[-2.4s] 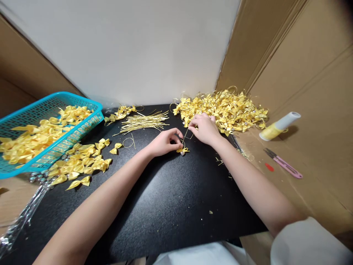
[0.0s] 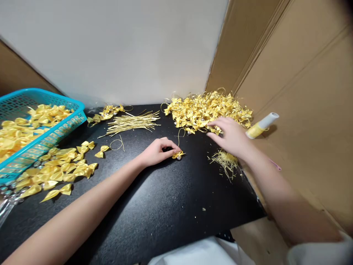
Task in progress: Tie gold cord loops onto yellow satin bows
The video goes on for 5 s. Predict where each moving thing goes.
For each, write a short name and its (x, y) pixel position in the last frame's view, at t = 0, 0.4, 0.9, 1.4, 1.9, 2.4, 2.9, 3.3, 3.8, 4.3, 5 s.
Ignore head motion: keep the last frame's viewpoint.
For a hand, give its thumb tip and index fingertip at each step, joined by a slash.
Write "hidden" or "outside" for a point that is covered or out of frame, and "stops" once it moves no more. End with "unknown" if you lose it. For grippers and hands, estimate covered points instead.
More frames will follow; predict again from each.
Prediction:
yellow satin bow with bell and gold loop: (178, 155) (181, 156) (183, 155) (181, 158) (182, 161) (184, 154) (186, 158) (182, 159) (181, 156) (180, 156) (177, 155)
pink thread snips: (276, 166) (265, 159) (251, 144) (192, 144) (192, 150) (199, 144) (198, 147) (196, 151) (193, 148) (189, 152) (233, 138)
length of gold cord: (179, 135) (179, 136) (179, 136) (178, 136) (179, 137) (182, 135) (183, 138) (176, 139) (177, 139) (177, 138) (168, 136)
left hand: (179, 152)/(181, 153) (179, 157)/(182, 155) (180, 160)/(183, 155) (177, 157)/(182, 155) (180, 157)/(185, 155) (182, 160)/(191, 147) (183, 153)/(186, 149) (184, 149)/(181, 147) (183, 149)/(183, 148) (183, 148)/(182, 146) (163, 137)/(162, 135)
right hand: (209, 134)/(207, 129) (266, 164)/(266, 159) (257, 151)/(253, 151) (184, 154)/(198, 151) (184, 158)/(194, 159) (183, 151)/(199, 151) (185, 154)/(197, 154) (185, 158)/(193, 159) (195, 151)/(199, 154) (185, 156)/(190, 157) (230, 142)/(234, 143)

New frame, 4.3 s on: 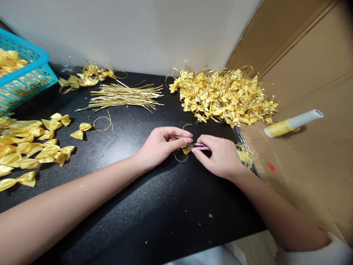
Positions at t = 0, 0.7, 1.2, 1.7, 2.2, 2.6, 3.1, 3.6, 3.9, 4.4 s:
yellow satin bow with bell and gold loop: (186, 149) (183, 147) (184, 149) (182, 155) (183, 157) (181, 157) (183, 157) (186, 163) (185, 164) (183, 166)
pink thread snips: (200, 146) (258, 135) (272, 152) (276, 155) stops
length of gold cord: (185, 126) (173, 121) (172, 117) stops
left hand: (194, 141)/(192, 137) (166, 122)/(166, 119) (178, 150)/(172, 157) (179, 161)/(173, 171) (176, 161)/(170, 173) (180, 161)/(174, 163) (180, 162)/(175, 168) (183, 164)/(178, 177) (181, 165)/(176, 177) (184, 168)/(182, 169)
right hand: (193, 149)/(198, 150) (251, 139)/(253, 140) (267, 149)/(269, 146) (184, 161)/(187, 164) (190, 161)/(190, 169) (188, 162)/(188, 169) (188, 161)/(188, 169) (192, 164)/(194, 174) (192, 165)/(191, 172) (191, 167)/(190, 176)

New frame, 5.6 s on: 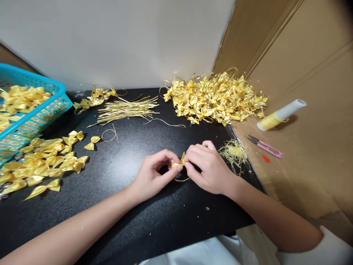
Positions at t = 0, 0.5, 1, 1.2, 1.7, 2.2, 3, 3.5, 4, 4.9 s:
yellow satin bow with bell and gold loop: (180, 162) (184, 160) (205, 157) (217, 151) (214, 154) (210, 156) (214, 153) stops
pink thread snips: (265, 146) (266, 146) (289, 146) (237, 160) (231, 164) (227, 168) (230, 164) (229, 164) (229, 165) (240, 161)
left hand: (181, 168)/(179, 168) (186, 164)/(191, 162) (209, 162)/(212, 159) (217, 158)/(217, 155) unknown
right hand: (186, 161)/(187, 166) (271, 149)/(271, 145) (279, 154)/(281, 152) (250, 163)/(235, 165) unknown

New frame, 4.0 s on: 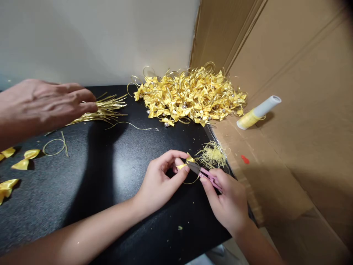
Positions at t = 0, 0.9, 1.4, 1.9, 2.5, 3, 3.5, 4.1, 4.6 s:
yellow satin bow with bell and gold loop: (186, 163) (187, 164) (192, 167) (188, 164) (188, 165) (196, 170) (195, 161) (198, 158) (199, 161)
pink thread snips: (205, 174) (216, 171) (216, 176) (207, 176) (207, 178) (239, 171) (226, 152) (232, 141) (230, 140)
left hand: (189, 167)/(189, 159) (190, 166)/(190, 160) (191, 174)/(196, 167) (190, 171)/(190, 163) (190, 170)/(190, 164) (193, 177)/(195, 169) (195, 167)/(197, 162) (203, 166)/(203, 154) (202, 167)/(206, 158)
right hand: (203, 177)/(206, 183) (214, 174)/(212, 175) (211, 179)/(212, 182) (202, 179)/(206, 177) (203, 178)/(206, 180) (203, 177)/(218, 182) (201, 163)/(219, 159) (203, 156)/(220, 156) (204, 158)/(221, 157)

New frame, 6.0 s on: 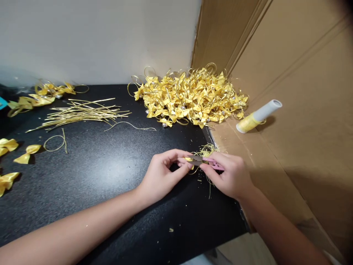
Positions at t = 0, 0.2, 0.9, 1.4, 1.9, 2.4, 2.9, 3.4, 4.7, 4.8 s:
yellow satin bow with bell and gold loop: (189, 160) (188, 160) (189, 161) (189, 160) (189, 161) (190, 161) (189, 158) (224, 138) (200, 156) (206, 137)
pink thread snips: (206, 161) (206, 160) (205, 162) (207, 161) (205, 162) (206, 162) (225, 146) (275, 146) (256, 135) (251, 104)
left hand: (193, 165)/(195, 159) (193, 165)/(193, 158) (194, 166)/(195, 159) (194, 166)/(195, 158) (193, 167)/(194, 157) (193, 166)/(195, 157) (193, 166)/(193, 148) (195, 166)/(191, 172) (183, 160)/(184, 169) (186, 161)/(184, 173)
right hand: (200, 164)/(207, 167) (201, 163)/(207, 167) (201, 162)/(210, 171) (203, 160)/(210, 168) (203, 161)/(211, 170) (203, 161)/(213, 172) (216, 152)/(227, 165) (222, 147)/(242, 161) (201, 155)/(236, 154) (209, 131)/(246, 125)

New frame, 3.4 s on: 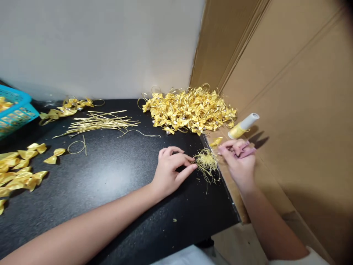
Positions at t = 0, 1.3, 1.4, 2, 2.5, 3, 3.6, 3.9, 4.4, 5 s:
yellow satin bow with bell and gold loop: (217, 142) (198, 155) (202, 141) (162, 93) hidden hidden hidden hidden hidden hidden
pink thread snips: (252, 146) (233, 138) (230, 118) (165, 68) (212, 126) (243, 164) (235, 162) (234, 164) (231, 171) (231, 171)
length of gold cord: (141, 133) (141, 133) (141, 133) (141, 133) (141, 133) (141, 133) (141, 133) (141, 133) (140, 135) (157, 166)
yellow satin bow: (55, 156) (55, 156) (55, 156) (55, 156) (57, 158) (60, 159) (116, 183) (107, 178) (111, 177) (96, 172)
left hand: (195, 165)/(191, 171) (185, 159)/(185, 168) (187, 161)/(185, 172) (191, 170)/(188, 141) (59, 167)/(57, 162) (60, 166)/(55, 167) (121, 186)/(127, 171) (112, 180)/(117, 174) (119, 175)/(124, 173) (109, 165)/(110, 161)
right hand: (215, 149)/(231, 159) (199, 153)/(225, 152) (205, 136)/(231, 132) (160, 88)/(171, 82) unknown

